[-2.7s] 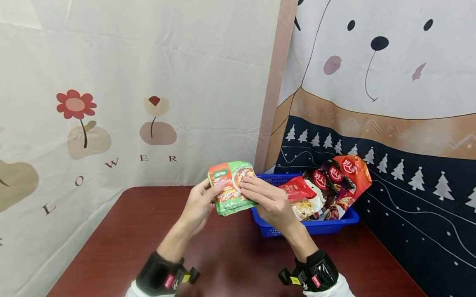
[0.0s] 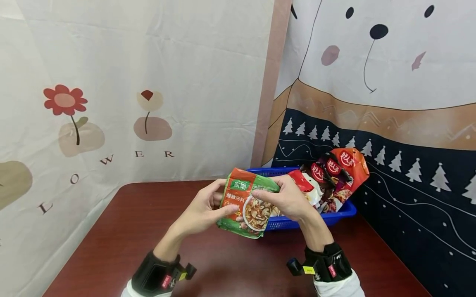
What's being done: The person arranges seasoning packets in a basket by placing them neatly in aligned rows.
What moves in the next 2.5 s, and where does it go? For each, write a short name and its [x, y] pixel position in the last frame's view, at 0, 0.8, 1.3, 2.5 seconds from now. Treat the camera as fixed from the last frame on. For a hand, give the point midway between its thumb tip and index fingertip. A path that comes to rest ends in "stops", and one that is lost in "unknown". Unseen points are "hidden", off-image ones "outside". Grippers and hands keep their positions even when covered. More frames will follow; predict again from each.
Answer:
stack of green and orange seasoning packets: [247, 203] [268, 183] [284, 179] [275, 199]
left hand: [239, 198] [237, 188] [266, 217] [269, 223]
right hand: [255, 193] [279, 172] [295, 171] [282, 192]

